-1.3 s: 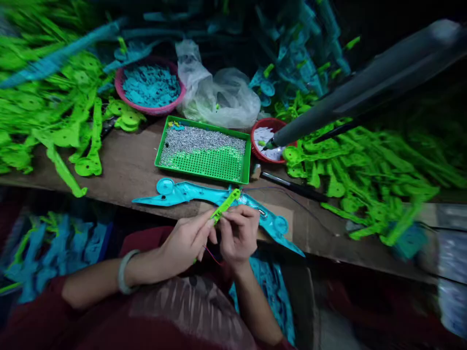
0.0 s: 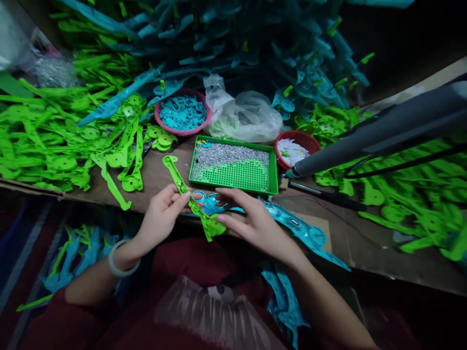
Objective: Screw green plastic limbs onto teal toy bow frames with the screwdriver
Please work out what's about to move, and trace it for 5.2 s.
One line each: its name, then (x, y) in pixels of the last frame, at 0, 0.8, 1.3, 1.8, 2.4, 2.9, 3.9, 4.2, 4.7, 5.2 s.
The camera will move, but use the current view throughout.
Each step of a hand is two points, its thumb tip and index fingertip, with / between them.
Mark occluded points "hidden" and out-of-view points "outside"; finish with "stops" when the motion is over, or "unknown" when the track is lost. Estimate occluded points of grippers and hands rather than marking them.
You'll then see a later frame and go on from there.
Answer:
green plastic limb half: (191, 199) (190, 186) (194, 185) (193, 182) (193, 182) (195, 185) (202, 185) (196, 190) (167, 186) (195, 193)
teal toy bow frame: (259, 209) (259, 209) (259, 209) (259, 209) (259, 209) (259, 209) (259, 209) (259, 209) (265, 212) (281, 216)
left hand: (191, 193)/(191, 194) (199, 193)/(192, 196) (203, 194)/(194, 197) (203, 190)/(194, 191) (204, 189)/(193, 194) (212, 192)/(201, 187) (228, 204)/(210, 183) (224, 203)/(211, 192) (180, 188)/(173, 187) (206, 200)/(199, 199)
right hand: (217, 218)/(213, 195) (211, 200)/(203, 200) (213, 196)/(212, 200) (209, 197)/(213, 202) (214, 195)/(217, 201) (219, 200)/(221, 204) (229, 196)/(226, 200) (228, 204)/(216, 200) (240, 212)/(228, 208) (244, 225)/(233, 212)

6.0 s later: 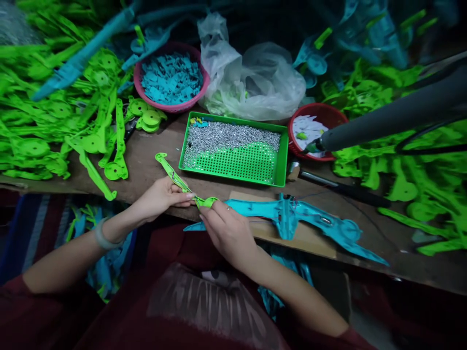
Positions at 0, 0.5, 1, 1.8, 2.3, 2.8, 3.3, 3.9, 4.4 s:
green plastic limb half: (186, 189) (183, 191) (180, 193) (179, 191) (160, 190) (155, 188) (153, 184) (158, 178) (159, 178)
teal toy bow frame: (286, 214) (286, 214) (286, 214) (286, 214) (286, 214) (286, 214) (259, 202) stops
left hand: (198, 196)/(191, 195) (198, 196)/(188, 194) (193, 209)/(199, 201) (212, 217)/(203, 196) (189, 207)/(187, 201) (185, 210)/(187, 201) (178, 206)/(186, 201) (193, 211)/(197, 203) (204, 213)/(203, 206)
right hand: (204, 215)/(199, 215) (210, 208)/(208, 211) (210, 209)/(204, 211) (214, 205)/(207, 205) (196, 200)/(195, 203) (192, 203)/(195, 206) (206, 205)/(196, 202) (215, 202)/(203, 202) (227, 203)/(215, 199)

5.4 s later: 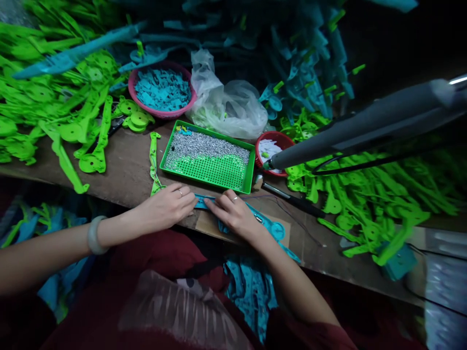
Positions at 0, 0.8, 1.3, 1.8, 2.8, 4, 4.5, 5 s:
green plastic limb half: (154, 167) (174, 132) (174, 132) (174, 132) (166, 189) (182, 181) stops
clear plastic blade insert: hidden hidden hidden (243, 220) (158, 188) (170, 184) stops
right hand: (214, 207)/(204, 200) (394, 129)/(361, 127) unknown

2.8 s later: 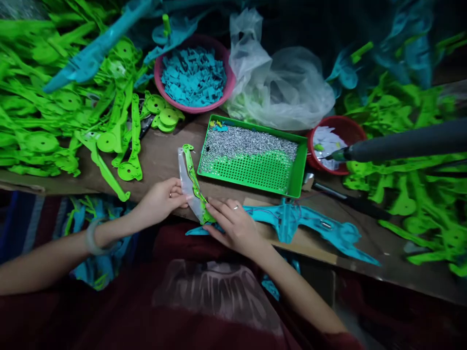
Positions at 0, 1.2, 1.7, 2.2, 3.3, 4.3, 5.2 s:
green plastic limb half: (196, 187) (207, 173) (207, 173) (207, 173) hidden (214, 192) (197, 187)
clear plastic blade insert: (187, 185) (197, 180) (197, 180) (197, 180) (208, 180) (202, 184) (190, 185)
green plastic limb cover half: hidden hidden outside hidden (195, 190) (240, 176) (241, 175)
left hand: (192, 197)/(189, 193) outside outside outside (179, 212)/(181, 201) (197, 212)/(199, 192) (196, 200)/(195, 193)

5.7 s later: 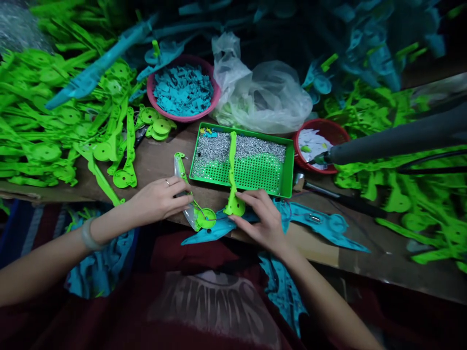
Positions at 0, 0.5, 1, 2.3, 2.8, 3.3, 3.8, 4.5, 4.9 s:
green plastic limb half: (189, 193) (188, 193) (188, 193) (186, 194) (184, 194) (180, 194) (177, 193) (186, 191) (203, 191)
clear plastic blade insert: (183, 191) (182, 190) (182, 190) (180, 192) (179, 192) (176, 191) (174, 190) (180, 190) (194, 194)
green plastic limb cover half: (232, 177) (232, 175) (231, 173) (230, 174) (230, 174) (230, 172) (232, 171) (229, 175) (185, 201)
left hand: (189, 207)/(191, 199) (188, 206)/(190, 199) (186, 206)/(191, 199) (186, 204)/(191, 199) (187, 204)/(190, 200) (192, 203)/(183, 201) (190, 203)/(186, 202) (193, 209)/(187, 202) (173, 226)/(179, 223)
right hand: (231, 214)/(235, 194) (231, 214)/(235, 194) (231, 215)/(234, 193) (232, 214)/(235, 193) (233, 215)/(236, 193) (234, 215)/(239, 193) (235, 215)/(240, 192) (239, 218)/(238, 198) (204, 234)/(196, 221)

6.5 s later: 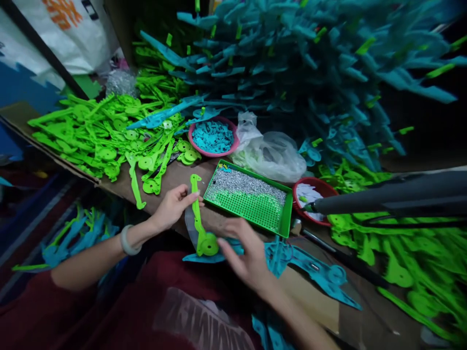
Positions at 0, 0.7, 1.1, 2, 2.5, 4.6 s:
green plastic limb half: (198, 219) (194, 212) (180, 220) (201, 214) (202, 217) (210, 219)
clear plastic blade insert: (190, 219) (189, 209) hidden hidden (198, 225) (201, 209)
green plastic limb cover half: (198, 216) (195, 209) (181, 216) (202, 212) (202, 215) (210, 217)
grey electric screwdriver: (390, 197) (390, 197) (390, 197) (423, 188) (392, 180) (262, 336)
left hand: (201, 193)/(196, 195) (203, 233)/(202, 228) (199, 239)/(198, 232) (223, 222)/(221, 211) (255, 206)/(263, 206) (218, 250)/(229, 244)
right hand: (218, 236)/(217, 227) (194, 186)/(198, 194) (209, 251)/(211, 244) (339, 201)/(353, 192) (324, 174)/(334, 166) (202, 307)/(218, 287)

